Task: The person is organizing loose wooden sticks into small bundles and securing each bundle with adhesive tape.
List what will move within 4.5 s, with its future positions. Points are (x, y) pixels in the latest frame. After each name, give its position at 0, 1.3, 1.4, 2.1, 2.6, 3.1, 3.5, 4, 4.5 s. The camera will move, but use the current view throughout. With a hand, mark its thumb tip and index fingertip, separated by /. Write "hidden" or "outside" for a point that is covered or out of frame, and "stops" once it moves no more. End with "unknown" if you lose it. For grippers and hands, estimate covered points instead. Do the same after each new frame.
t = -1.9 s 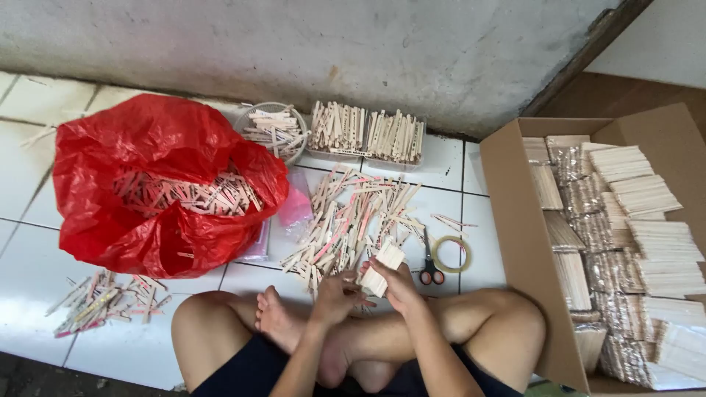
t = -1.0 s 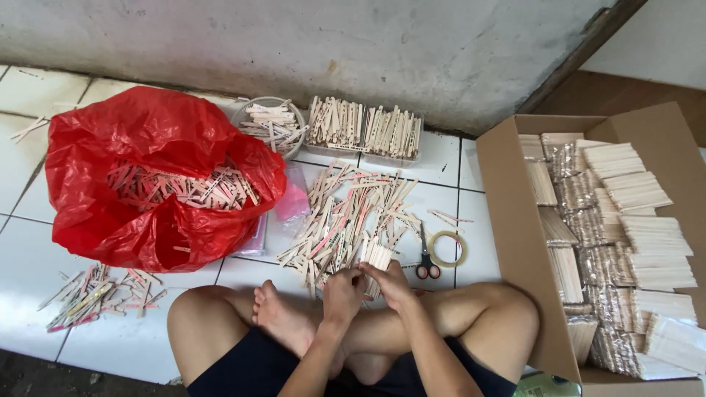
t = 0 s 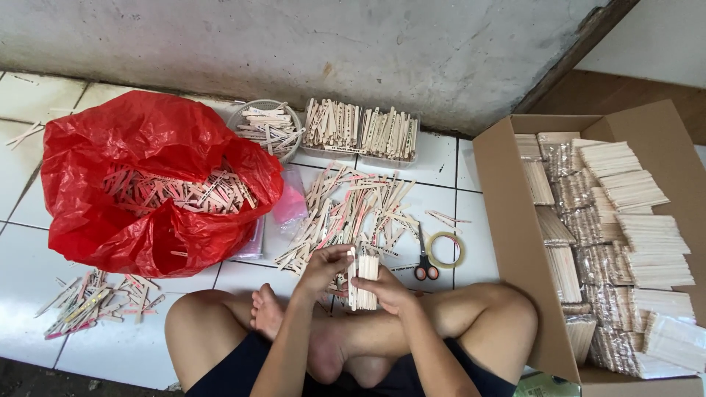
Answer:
bundle of wooden sticks: (365, 281) (370, 279) (371, 278) (382, 268) stops
plain wooden stick: hidden hidden hidden hidden hidden hidden (359, 277) (364, 323) (364, 323)
wooden stick with pink marks: hidden hidden hidden hidden (358, 260) (345, 253) (348, 253) (364, 259) (368, 273)
left hand: (353, 261)/(354, 249) (356, 214)/(348, 213) (361, 204)/(349, 201) (345, 216)/(340, 221) (359, 270)/(357, 267) (344, 263)/(351, 261) (360, 261)/(353, 272) (364, 269)/(354, 282) (364, 269)/(357, 285)
right hand: (350, 280)/(354, 271) (351, 279)/(355, 274) (357, 278)/(363, 267) (366, 262)/(369, 260) (363, 257)/(373, 257) (362, 256)/(378, 254) (363, 258)/(375, 255) (369, 255)/(378, 253) (368, 260)/(371, 255)

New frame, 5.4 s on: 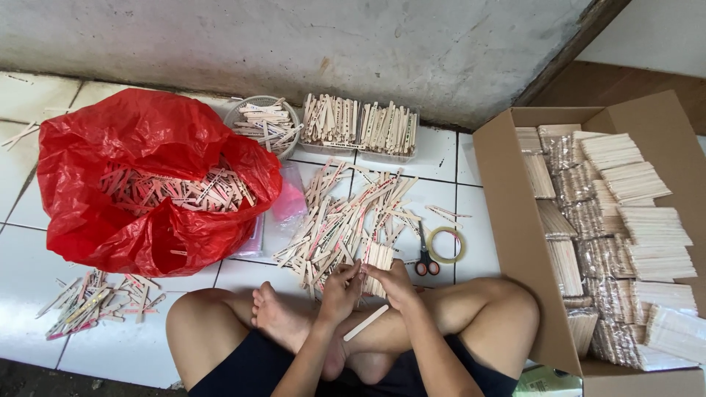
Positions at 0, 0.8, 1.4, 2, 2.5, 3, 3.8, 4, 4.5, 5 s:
bundle of wooden sticks: (376, 270) (368, 270) (364, 281) (377, 270) (380, 266) (388, 262) (390, 265) stops
plain wooden stick: (366, 323) (366, 323) (366, 323) (366, 323) (348, 283) hidden hidden hidden hidden hidden
left hand: (360, 275)/(359, 261) (351, 256)/(349, 228) (352, 273)/(350, 251) (360, 318)/(358, 314) (356, 280)/(360, 273) (328, 254)/(313, 243) (304, 213)/(299, 200) (298, 215)/(290, 211) (298, 217)/(294, 216) (283, 199)/(282, 198)
right hand: (358, 266)/(366, 263) (345, 275)/(354, 263) (335, 290)/(354, 269) (360, 273)/(361, 264) (365, 266)/(366, 256) (369, 254)/(371, 254) (376, 261)/(385, 257) stops

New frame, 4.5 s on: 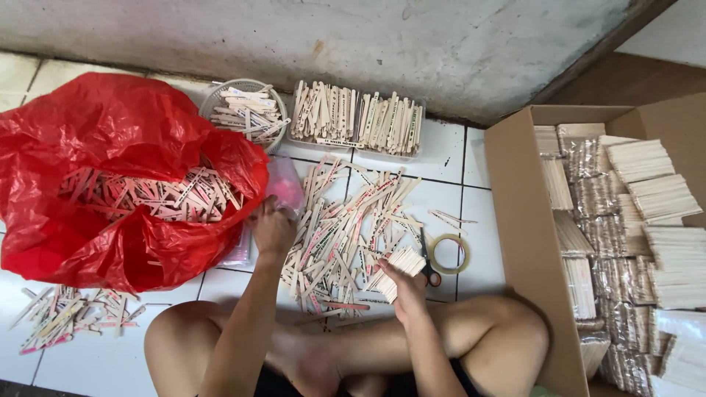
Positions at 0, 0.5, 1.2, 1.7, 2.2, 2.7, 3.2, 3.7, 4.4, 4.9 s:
bundle of wooden sticks: (397, 273) (394, 271) (380, 279) (396, 272) (385, 280) (385, 282) (374, 286) (371, 293) (374, 284) (369, 292)
small clear plastic bag: hidden (275, 214) (350, 263) (386, 248) (362, 250) (336, 252) (346, 258) (335, 254) (343, 261) (355, 260)
pink pack of plastic bags: (285, 189) (282, 200) (283, 214) stops
left hand: (290, 216)/(285, 213) (271, 209)/(270, 209) (355, 258)/(340, 257) (276, 207)/(257, 198) (361, 256)/(356, 245) (352, 251)/(347, 249) (357, 247)/(353, 252) (337, 243)/(334, 249) (344, 250)/(344, 254) (346, 251)/(346, 256)
right hand: (383, 264)/(390, 260) (379, 264)/(388, 259) (362, 282)/(371, 262) (382, 267)/(392, 255) (359, 284)/(371, 263) (365, 284)/(370, 271) (354, 294)/(359, 277) (336, 305)/(366, 281) (352, 292)/(358, 282) (350, 306)/(354, 287)

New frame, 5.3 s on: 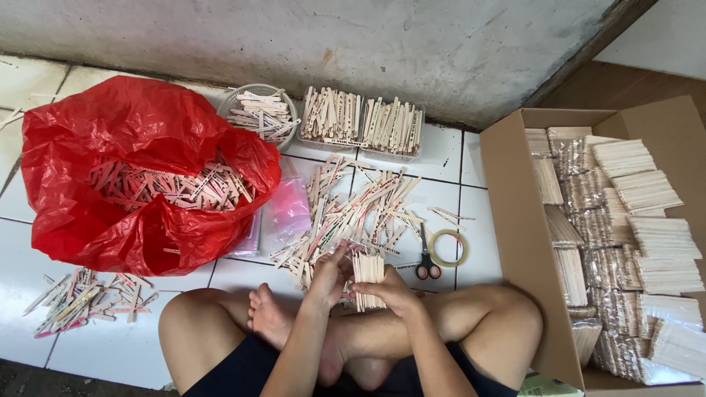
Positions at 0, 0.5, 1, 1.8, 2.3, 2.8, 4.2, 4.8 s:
bundle of wooden sticks: (368, 281) (370, 283) (368, 287) (368, 284) (323, 246) (329, 245) (333, 251) (309, 227)
small clear plastic bag: (357, 253) (361, 257) (364, 268) (367, 276) (321, 244) (326, 243) (331, 249) (307, 226)
pale wooden stick: hidden hidden hidden hidden hidden (368, 204) (390, 261) (364, 261)
left hand: (346, 237)/(350, 252) (362, 257)/(364, 255) (370, 287)/(368, 276) (375, 279)/(371, 269) (333, 239)/(326, 245) (336, 242)/(336, 234) (347, 247)/(338, 243) (325, 221)/(308, 222)
right hand: (349, 292)/(353, 278) (351, 293)/(356, 280) (355, 303)/(355, 281) (366, 299)/(371, 284) (382, 223)/(386, 222) (370, 209)/(377, 212) (380, 263)/(385, 258) (366, 274)/(368, 284)

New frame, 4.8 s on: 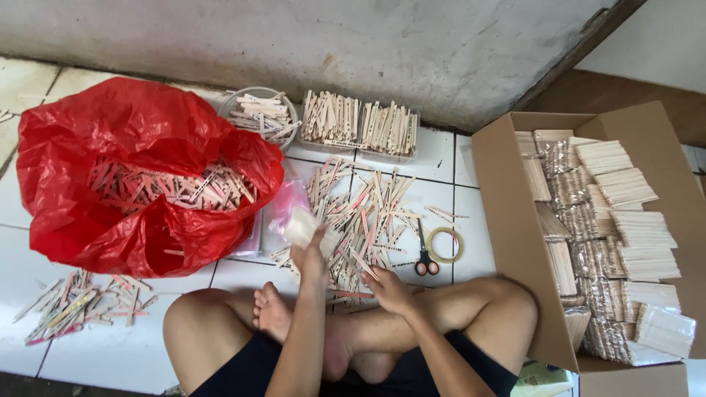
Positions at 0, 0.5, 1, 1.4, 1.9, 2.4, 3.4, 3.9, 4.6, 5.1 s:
bundle of wooden sticks: (308, 232) (363, 232) (325, 239) (333, 242) (331, 246) (335, 244) (339, 243) (344, 242) (287, 235) (290, 237)
small clear plastic bag: (306, 230) (363, 228) (324, 238) (331, 240) (329, 244) (333, 242) (337, 241) (342, 240) (284, 235) (284, 239)
pale wooden stick: (363, 264) (370, 276) (369, 272) (363, 262) (361, 257) (359, 255) (363, 252) hidden hidden hidden
left hand: (324, 225)/(305, 227) (379, 244)/(371, 234) (334, 234)/(330, 237) (340, 240)/(336, 241) (348, 243)/(339, 241) (346, 242)/(340, 240) (354, 247)/(344, 241) (356, 246)/(350, 239) (286, 231)/(292, 228) (287, 230)/(293, 228)
right hand: (365, 276)/(367, 286) (361, 281)/(370, 298) (371, 280)/(370, 287) (368, 269)/(362, 268) (368, 267)/(361, 260) (367, 265)/(367, 261) (370, 262)/(370, 256) (386, 246)/(387, 227) (339, 169)/(336, 168) (286, 139)/(291, 140)

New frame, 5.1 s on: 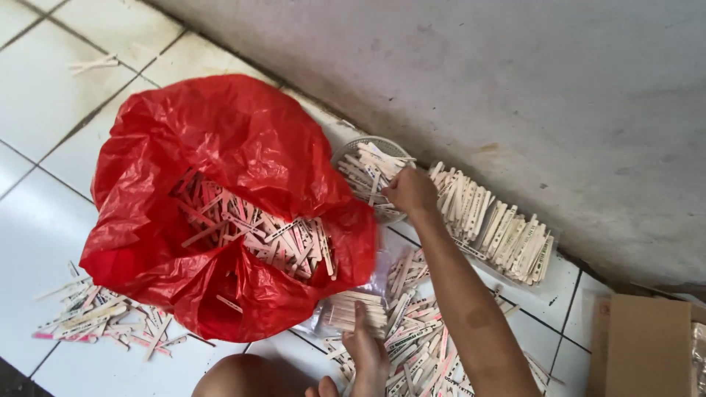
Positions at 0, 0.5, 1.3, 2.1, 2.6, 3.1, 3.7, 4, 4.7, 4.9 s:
bundle of wooden sticks: (357, 313) (364, 311) (370, 310) (375, 308) (412, 340) (434, 369) (447, 392) (428, 357) (436, 369) (437, 366)
small clear plastic bag: (351, 312) (358, 311) (363, 309) (368, 305) (408, 337) (431, 365) (444, 384) (424, 352) (431, 364) (432, 361)
thin wooden stick: hidden hidden hidden (426, 252) (477, 390) outside outside hidden hidden hidden
wooden stick with blue print: hidden (375, 172) hidden (443, 234) outside outside outside outside outside outside
left hand: (359, 306)/(363, 301) (367, 307)/(371, 311) (371, 306)/(375, 311) (390, 312)/(388, 302) (428, 352)/(424, 328) (453, 388)/(447, 360) outside/(466, 396) (432, 364)/(437, 358) (442, 378)/(443, 363) (442, 374)/(444, 363)
right hand: (387, 194)/(392, 197) (385, 188)/(384, 189) (384, 176)/(379, 173) (432, 251)/(434, 241) outside outside outside outside outside outside

